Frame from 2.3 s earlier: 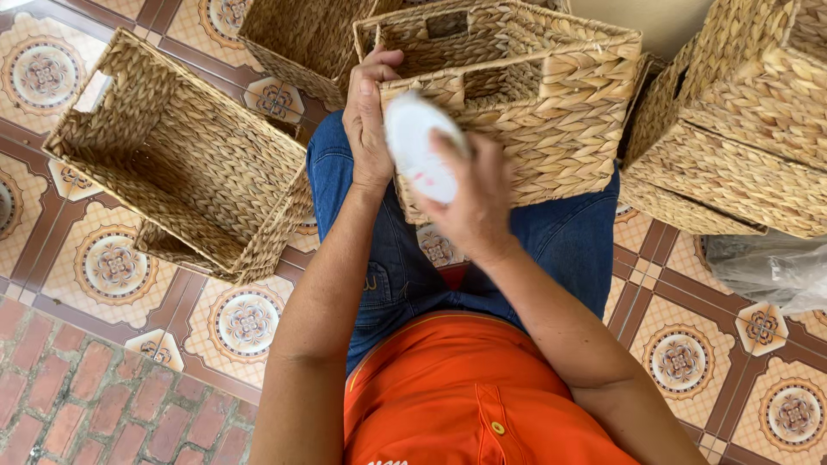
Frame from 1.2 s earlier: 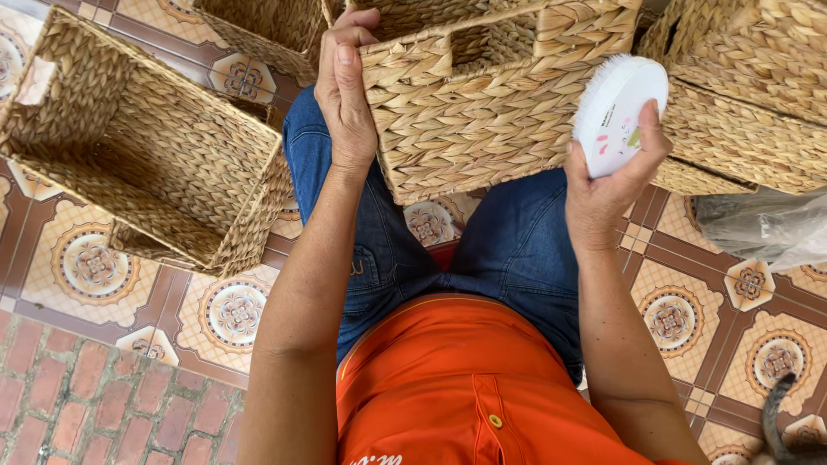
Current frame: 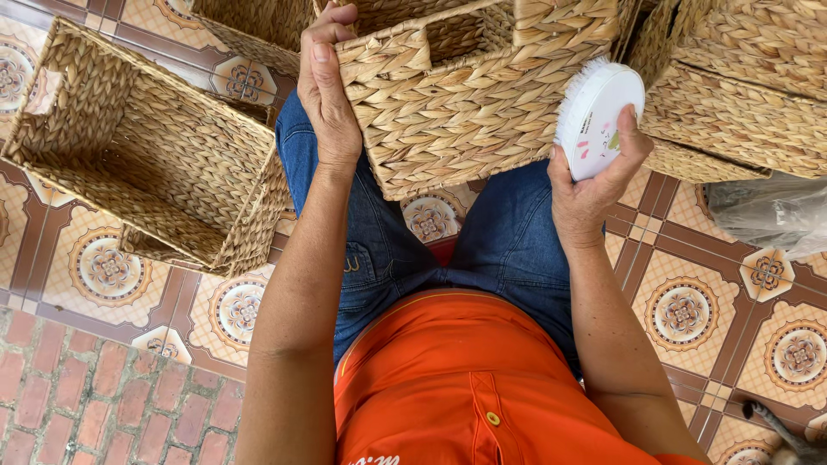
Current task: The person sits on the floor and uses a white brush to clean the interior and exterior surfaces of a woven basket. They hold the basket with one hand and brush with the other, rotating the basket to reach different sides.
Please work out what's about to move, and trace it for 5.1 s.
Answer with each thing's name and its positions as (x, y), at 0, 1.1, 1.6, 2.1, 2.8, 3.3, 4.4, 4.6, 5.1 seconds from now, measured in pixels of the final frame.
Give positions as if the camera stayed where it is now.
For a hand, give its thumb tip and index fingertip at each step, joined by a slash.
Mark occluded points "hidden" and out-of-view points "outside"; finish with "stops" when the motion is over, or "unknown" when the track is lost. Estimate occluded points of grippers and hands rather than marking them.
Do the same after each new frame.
rectangular woven basket with cut-out handles: (476, 70) (477, 69) (476, 68) (479, 68) (479, 68) (480, 69) (480, 57) (483, 55) (482, 45)
white oval scrub brush: (600, 118) (603, 119) (602, 119) (604, 121) (606, 121) (605, 122) (424, 174) (521, 125) (475, 118)
left hand: (316, 53)/(353, 36) (318, 49)/(352, 39) (318, 49)/(354, 36) (322, 48)/(357, 35) (320, 47)/(356, 36) (321, 48)/(357, 37) (325, 35)/(358, 22) (330, 34)/(363, 24) (327, 18)/(361, 17)
right hand: (558, 146)/(631, 118) (558, 144)/(632, 120) (556, 146)/(632, 122) (560, 148)/(634, 125) (560, 147)/(636, 123) (560, 148)/(636, 125) (417, 208)/(439, 161) (495, 156)/(545, 115) (443, 160)/(498, 106)

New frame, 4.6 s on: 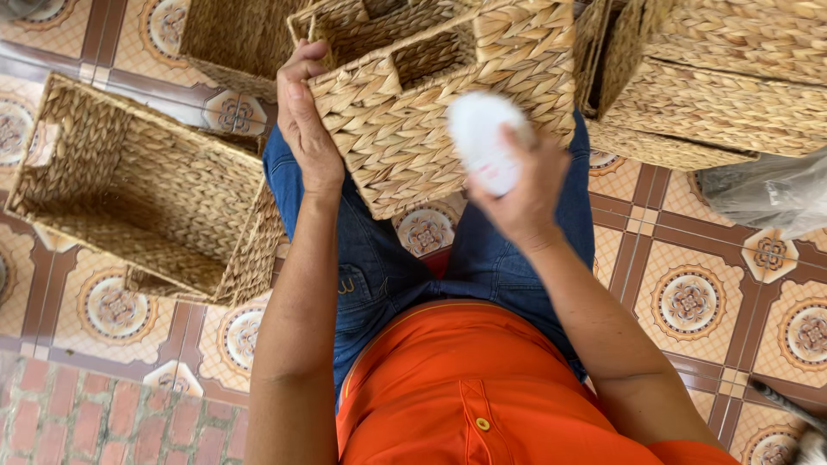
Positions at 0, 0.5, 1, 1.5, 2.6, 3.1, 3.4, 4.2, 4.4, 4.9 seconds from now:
rectangular woven basket with cut-out handles: (439, 85) (437, 76) (430, 80) (422, 81) (432, 85) (432, 77) (440, 73) (438, 73) (432, 75) (437, 68)
white oval scrub brush: (490, 142) (443, 143) (454, 90) (560, 57) (362, 166) (504, 109) (382, 192) (440, 175) (562, 112) (433, 149)
left hand: (292, 90)/(324, 74) (286, 76)/(321, 68) (285, 75)/(319, 69) (290, 74)/(322, 71) (296, 75)/(327, 69) (312, 76)/(321, 66) (312, 75)/(325, 62) (310, 71)/(326, 63) (309, 76)/(324, 64) (312, 71)/(329, 62)
right hand: (472, 174)/(509, 131) (421, 186)/(460, 130) (430, 138)/(475, 79) (517, 95)/(588, 46) (359, 210)/(375, 151) (471, 146)/(528, 102) (382, 228)/(393, 178) (430, 213)/(450, 166) (518, 141)/(579, 103) (423, 185)/(445, 133)

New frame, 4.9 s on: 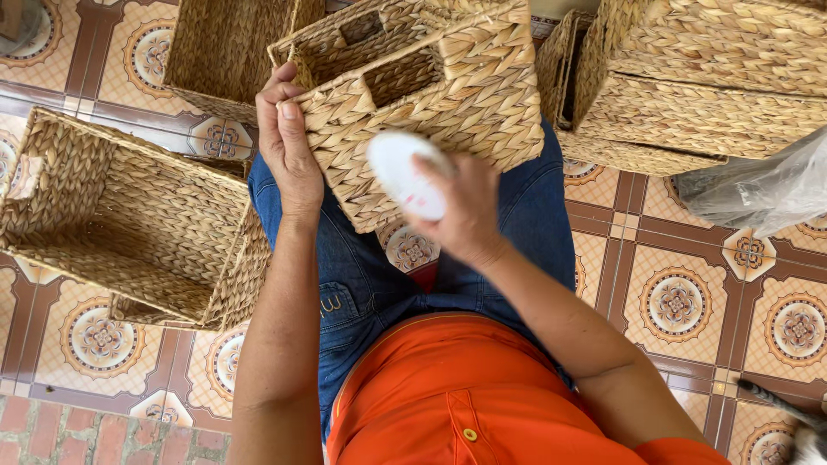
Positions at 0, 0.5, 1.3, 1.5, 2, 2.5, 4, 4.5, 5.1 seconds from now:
white oval scrub brush: (411, 174) (444, 116) (335, 168) (492, 108) (350, 222) (540, 126) (536, 75) (352, 164) (389, 200)
left hand: (285, 104)/(301, 93) (285, 106)/(299, 91) (264, 116)/(294, 96) (274, 116)/(298, 95) (267, 116)/(294, 97) (274, 114)/(299, 93) (283, 113)/(307, 92) (275, 112)/(303, 90) (274, 107)/(301, 91)
right hand: (402, 209)/(422, 160) (431, 154)/(471, 104) (339, 210)/(345, 155) (464, 140)/(519, 99) (355, 254)/(359, 207) (510, 163)/(564, 124) (503, 116)/(562, 71) (354, 206)/(369, 151) (382, 239)/(399, 193)

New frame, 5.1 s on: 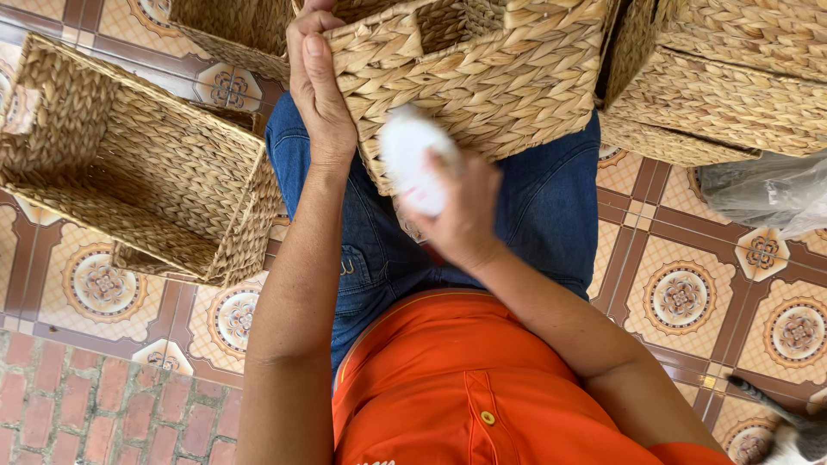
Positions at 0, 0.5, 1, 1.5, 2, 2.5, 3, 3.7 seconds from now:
rectangular woven basket with cut-out handles: (459, 62) (457, 62) (465, 45) (463, 56) stops
white oval scrub brush: (419, 161) (592, 92) (402, 157) (531, 71) (618, 32) (589, 95) (402, 164) (433, 111)
left hand: (308, 43)/(337, 30) (311, 50)/(335, 32) (314, 46)/(345, 26) (325, 39)/(354, 33) (316, 41)/(344, 34) (317, 39)/(345, 29) (312, 41)/(338, 35) (320, 54)/(346, 40)
right hand: (405, 203)/(432, 154) (546, 130)/(615, 91) (396, 193)/(416, 141) (486, 113)/(562, 68) (562, 70)/(648, 32) (549, 120)/(625, 79) (389, 208)/(416, 152) (405, 156)/(450, 102)

